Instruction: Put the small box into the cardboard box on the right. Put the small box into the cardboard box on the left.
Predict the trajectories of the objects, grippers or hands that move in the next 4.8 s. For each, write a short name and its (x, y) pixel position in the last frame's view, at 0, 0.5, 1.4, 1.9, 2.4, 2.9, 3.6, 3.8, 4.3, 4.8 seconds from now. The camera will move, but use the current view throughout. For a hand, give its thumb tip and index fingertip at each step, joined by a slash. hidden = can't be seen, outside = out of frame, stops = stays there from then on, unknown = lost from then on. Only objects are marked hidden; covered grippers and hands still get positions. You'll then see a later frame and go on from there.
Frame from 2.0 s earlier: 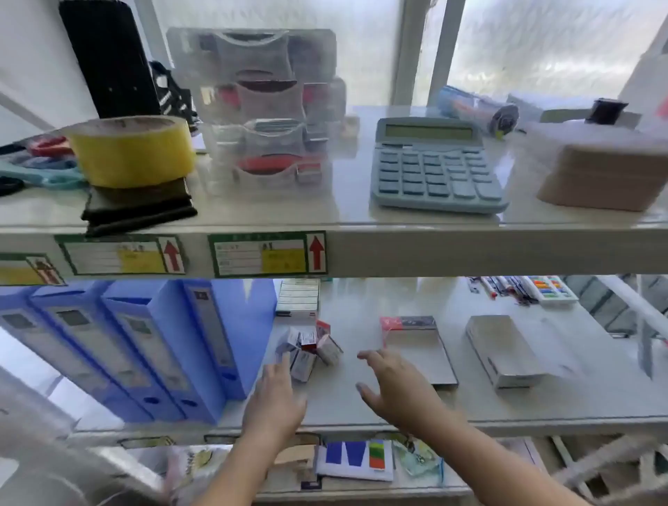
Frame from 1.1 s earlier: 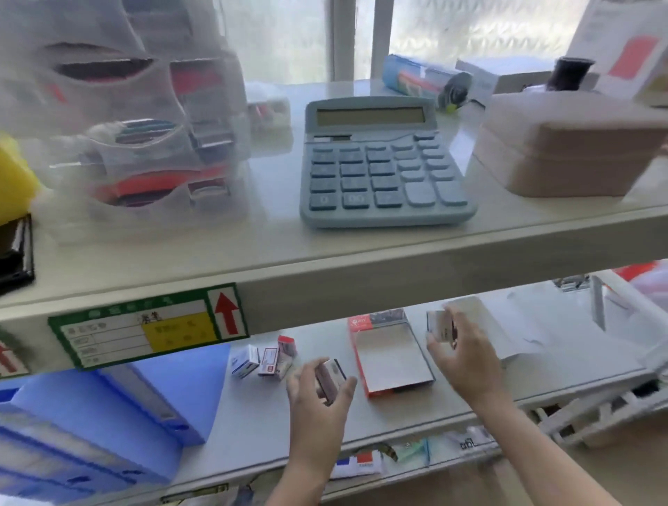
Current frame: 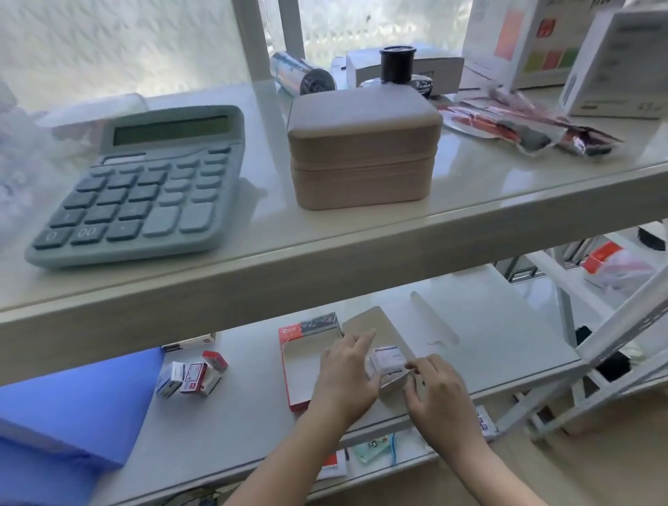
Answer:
small white and blue box: (170, 379) hidden hidden hidden (286, 344) (323, 345) (369, 347) stops
small white and blue box: (210, 382) (210, 382) hidden hidden (285, 358) (329, 347) (381, 335) stops
small red and white box: (194, 378) (194, 378) (194, 378) (194, 378) (194, 378) (194, 378) (194, 378) (211, 382) (233, 353) (318, 370)
small red and white box: (215, 361) (215, 361) (215, 361) (215, 361) (215, 361) (215, 361) (215, 361) (215, 361) (239, 345) (329, 362)
left hand: (378, 367)/(374, 327) (205, 398)/(182, 361) (183, 393)/(204, 374) (191, 375)/(207, 359) (274, 355)/(279, 331) (358, 357)/(368, 342) (222, 378)/(197, 358) (218, 383)/(207, 368) (235, 357)/(232, 352) (324, 380)/(322, 350)
right hand: (410, 380)/(405, 371) (400, 397)/(398, 373) (395, 397)/(392, 372) (394, 397)/(393, 372) (390, 398)/(389, 371) (392, 394)/(392, 366) (387, 391)/(381, 366) (352, 397)/(345, 376) (298, 448)/(290, 430) (337, 392)/(335, 368)

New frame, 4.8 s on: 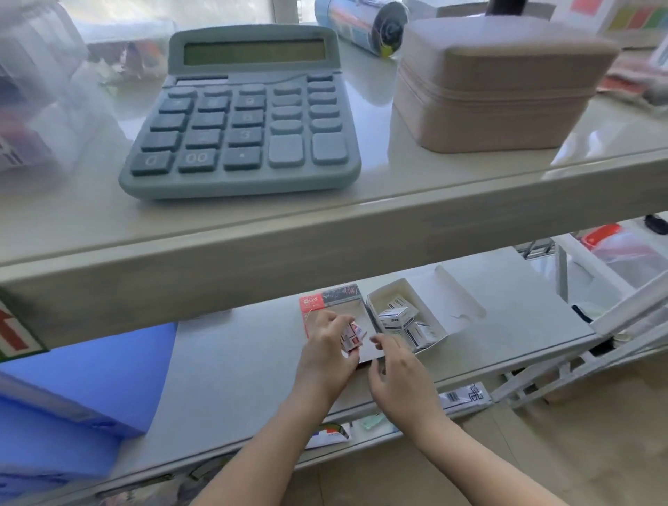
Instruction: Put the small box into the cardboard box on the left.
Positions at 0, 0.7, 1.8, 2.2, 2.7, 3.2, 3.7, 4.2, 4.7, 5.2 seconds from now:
red shallow cardboard box: (338, 313) (338, 313) (338, 313) (318, 328) (316, 325) (314, 326) (314, 324) (321, 327) stops
small red and white box: (350, 339) (329, 345) (312, 354) (313, 352) (310, 356) (310, 357) (311, 354) (312, 353) (315, 350) (315, 348)
small red and white box: (357, 332) (337, 341) (325, 350) (326, 347) (324, 352) (326, 346) stops
left hand: (357, 349)/(355, 319) (331, 351)/(327, 326) (324, 361)/(321, 334) (328, 356)/(317, 331) (318, 362)/(314, 325) (316, 361)/(311, 331) (316, 358)/(314, 325) (325, 359)/(320, 322) (325, 362)/(324, 323) (330, 359)/(326, 321)
right hand: (373, 361)/(369, 337) (336, 347)/(342, 329) (331, 355)/(320, 326) (341, 391)/(340, 382) (331, 354)/(313, 329) (335, 344)/(332, 335) (331, 353)/(319, 329) (336, 392)/(335, 378) (354, 388)/(337, 380) (354, 374)/(348, 359)

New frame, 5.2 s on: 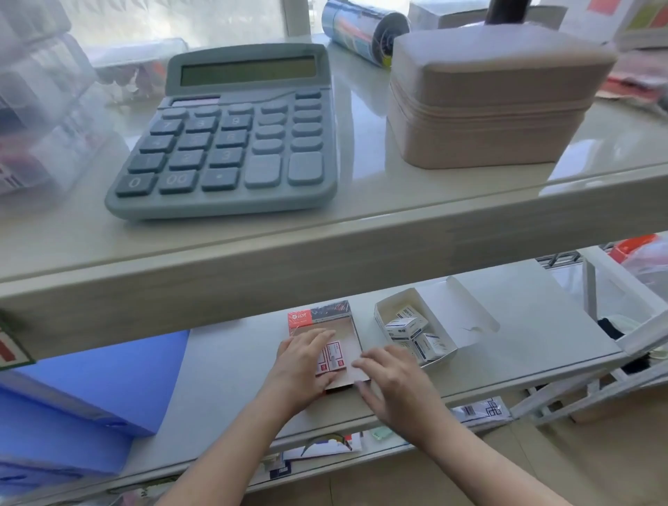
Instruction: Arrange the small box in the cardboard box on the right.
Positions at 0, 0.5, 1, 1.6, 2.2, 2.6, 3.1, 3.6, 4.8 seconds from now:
small white and blue box: (430, 345) (430, 345) (426, 355) (428, 355) (452, 331) (453, 326) (433, 339) (436, 349) (443, 348)
small white and blue box: (403, 328) (403, 328) (399, 332) (397, 327) hidden hidden hidden (388, 317) (388, 317)
left hand: (336, 367)/(333, 329) (415, 393)/(415, 374) (410, 325)/(381, 317) (409, 332)/(395, 308) (418, 325)/(405, 305) (450, 347)/(459, 297) (431, 359)/(430, 322) (427, 360)/(430, 332) (427, 355)/(430, 328)
right hand: (359, 384)/(353, 369) (439, 383)/(430, 366) (419, 362)/(423, 341) (422, 357)/(424, 343) (467, 319)/(439, 327) (455, 300)/(444, 315) (441, 382)/(438, 362) (444, 368)/(446, 371) (445, 366)/(445, 368)

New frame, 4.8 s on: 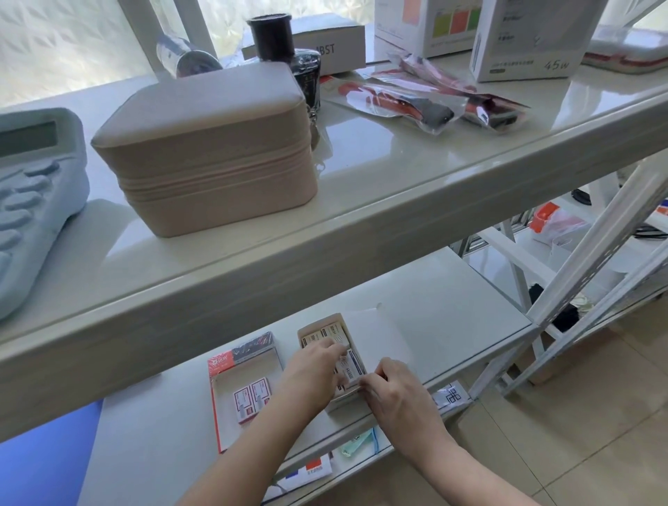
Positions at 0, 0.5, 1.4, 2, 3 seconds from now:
white cardboard box with flap lid: (334, 358) (334, 358) (324, 362) (311, 367) (281, 363)
small white and blue box: (353, 367) (354, 374) (325, 377) stops
left hand: (348, 374)/(349, 345) (345, 383)/(347, 360) (303, 395)/(302, 375) (251, 442)/(276, 415) (233, 434)/(235, 430)
right hand: (362, 383)/(364, 385) (365, 386)/(366, 388) (368, 396)/(363, 389) (356, 393)/(339, 396) (341, 380)/(332, 373)

